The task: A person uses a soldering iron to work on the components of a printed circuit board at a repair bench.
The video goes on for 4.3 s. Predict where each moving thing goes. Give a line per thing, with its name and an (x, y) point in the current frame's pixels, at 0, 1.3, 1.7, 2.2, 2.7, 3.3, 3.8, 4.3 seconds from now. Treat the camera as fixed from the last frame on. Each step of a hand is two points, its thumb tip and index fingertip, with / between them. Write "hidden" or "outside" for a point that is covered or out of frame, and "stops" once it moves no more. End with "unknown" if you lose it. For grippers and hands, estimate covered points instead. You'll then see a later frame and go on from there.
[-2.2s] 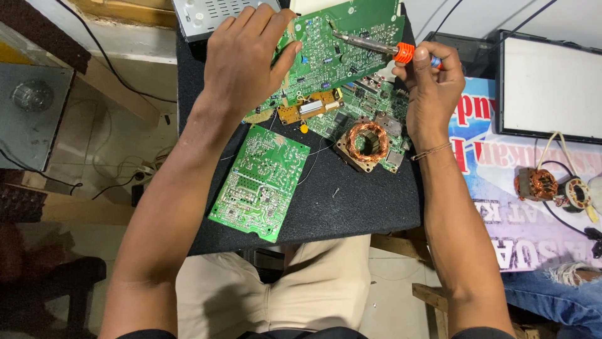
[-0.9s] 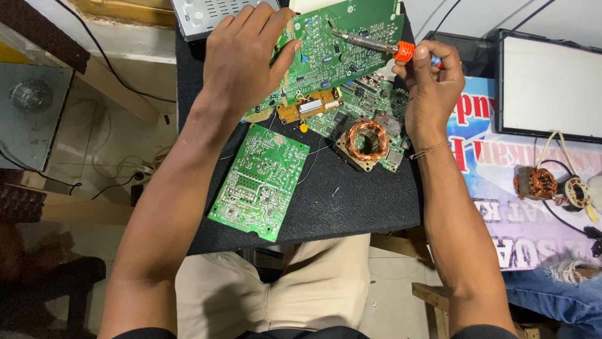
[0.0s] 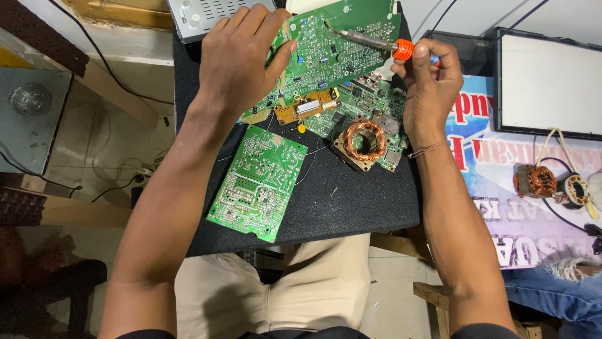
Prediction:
soldering iron with orange and blue handle: (397, 49) (396, 49) (398, 48) (397, 48) (413, 44) (422, 42) (412, 48) (399, 53)
right hand: (420, 46)/(421, 47) (418, 47)/(419, 48) (420, 46)/(421, 48) (418, 46)/(420, 46) (438, 42)/(436, 44) (449, 40)/(446, 45) (433, 45)/(433, 50) (420, 47)/(419, 52)

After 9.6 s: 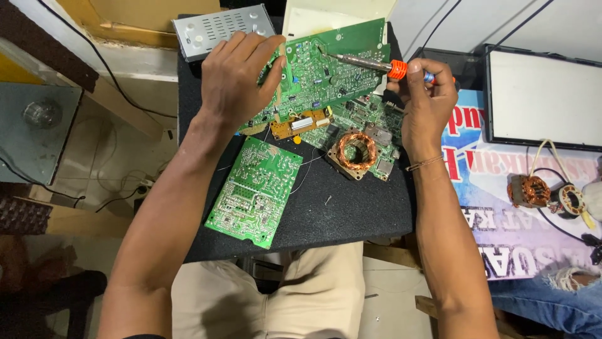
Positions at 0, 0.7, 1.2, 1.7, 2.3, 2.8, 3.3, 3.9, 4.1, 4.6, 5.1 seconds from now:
soldering iron with orange and blue handle: (392, 69) (388, 71) (389, 69) (388, 68) (386, 68) (385, 68) (398, 62) (401, 61) (405, 59) (393, 64) (391, 66)
large long green circuit board: (306, 75) (305, 76) (305, 75) (303, 74) (302, 74) (300, 72) (305, 70) (306, 68) (302, 64) (298, 88) (300, 84)
left hand: (281, 54)/(281, 37) (281, 54)/(280, 37) (280, 54)/(280, 36) (278, 53)/(281, 38) (278, 53)/(281, 40) (279, 51)/(282, 38) (280, 49)/(282, 38) (280, 44)/(280, 35) (269, 39)/(270, 30) (282, 55)/(284, 45) (296, 49)/(294, 40)
right hand: (412, 63)/(413, 66) (408, 64)/(409, 67) (408, 63)/(409, 67) (410, 63)/(409, 66) (404, 59)/(404, 63) (404, 60)/(405, 63) (416, 59)/(418, 62) (421, 57)/(422, 60) (425, 56)/(426, 59) (411, 60)/(413, 63) (409, 58)/(410, 63)

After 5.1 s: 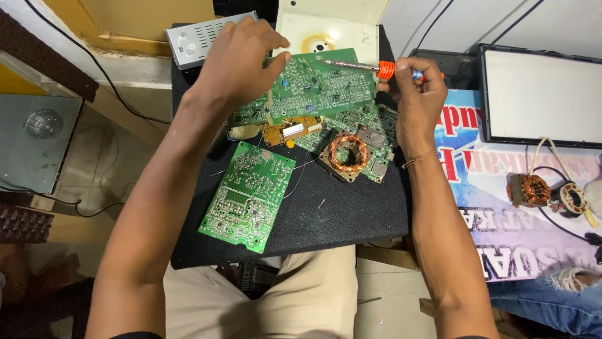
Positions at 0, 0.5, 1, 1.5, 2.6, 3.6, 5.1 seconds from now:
left hand: (287, 55)/(285, 47) (297, 60)/(305, 55) (293, 60)/(302, 55) (294, 57)/(303, 53) (304, 59)/(310, 59) stops

